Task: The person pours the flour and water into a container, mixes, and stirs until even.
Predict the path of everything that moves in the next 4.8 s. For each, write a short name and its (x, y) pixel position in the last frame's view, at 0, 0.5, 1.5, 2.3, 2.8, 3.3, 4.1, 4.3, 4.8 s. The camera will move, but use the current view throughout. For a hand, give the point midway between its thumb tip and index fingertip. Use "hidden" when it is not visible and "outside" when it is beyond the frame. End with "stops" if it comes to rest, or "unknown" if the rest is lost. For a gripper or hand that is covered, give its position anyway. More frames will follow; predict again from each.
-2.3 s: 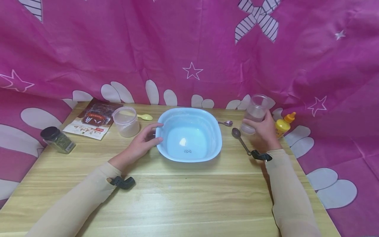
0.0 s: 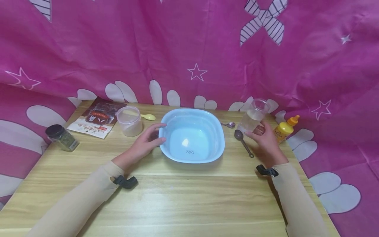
dark brown spoon: (243, 143) (243, 143) (243, 143) (242, 143) (243, 141) (246, 139) (245, 139) (245, 135) (232, 124)
right hand: (249, 124) (249, 134) (241, 148) (244, 149) (245, 145) (250, 140) (248, 135) (249, 130) (237, 117)

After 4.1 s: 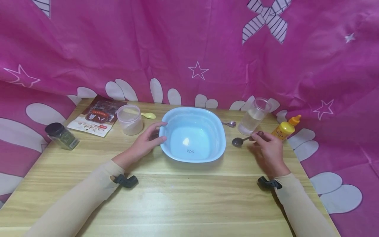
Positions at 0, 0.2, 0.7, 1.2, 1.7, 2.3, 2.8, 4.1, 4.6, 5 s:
dark brown spoon: (246, 139) (246, 134) (233, 123) (213, 124) (205, 129) (202, 132) (203, 136) (194, 124) (195, 131) (191, 125)
right hand: (249, 134) (251, 129) (238, 116) (213, 119) (202, 124) (198, 127) (197, 134) (188, 121) (188, 129) (186, 121)

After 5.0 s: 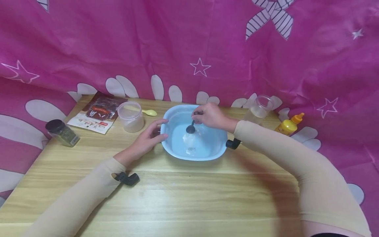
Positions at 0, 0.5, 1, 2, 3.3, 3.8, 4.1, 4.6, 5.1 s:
dark brown spoon: (193, 122) (196, 127) (195, 120) (194, 122) (197, 139) (195, 119) (187, 132) (188, 141) (188, 134)
right hand: (188, 119) (189, 126) (189, 117) (190, 119) (191, 132) (189, 113) (181, 126) (182, 135) (182, 125)

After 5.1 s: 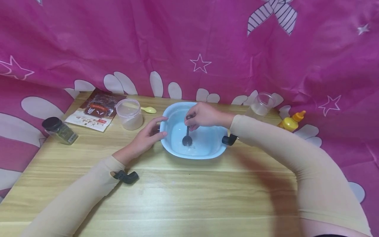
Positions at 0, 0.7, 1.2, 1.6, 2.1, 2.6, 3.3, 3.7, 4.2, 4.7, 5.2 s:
dark brown spoon: (188, 132) (183, 129) (196, 123) (189, 134) (200, 116) (191, 130) (188, 129) (187, 125) (193, 139) (190, 119) (188, 132)
right hand: (182, 123) (178, 122) (190, 117) (182, 127) (192, 112) (185, 123) (182, 122) (183, 120) (187, 130) (185, 115) (184, 127)

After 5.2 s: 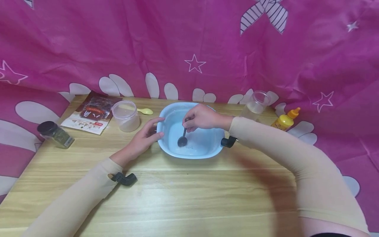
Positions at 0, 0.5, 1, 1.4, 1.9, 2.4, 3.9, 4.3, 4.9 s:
dark brown spoon: (185, 132) (184, 126) (183, 130) (182, 136) (181, 121) (195, 128) (181, 124) (190, 125) (190, 126)
right hand: (180, 127) (180, 120) (178, 123) (177, 128) (177, 117) (187, 123) (177, 118) (183, 119) (183, 119)

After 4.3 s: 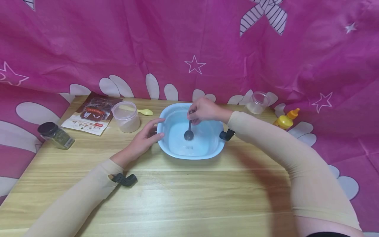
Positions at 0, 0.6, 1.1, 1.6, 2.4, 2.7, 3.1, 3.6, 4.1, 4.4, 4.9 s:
dark brown spoon: (190, 126) (190, 127) (191, 122) (187, 122) (187, 128) (189, 121) (185, 120) (184, 123) (197, 119) (198, 130) (176, 134)
right hand: (183, 120) (183, 120) (183, 116) (180, 116) (180, 118) (182, 114) (180, 114) (179, 115) (191, 113) (191, 125) (170, 128)

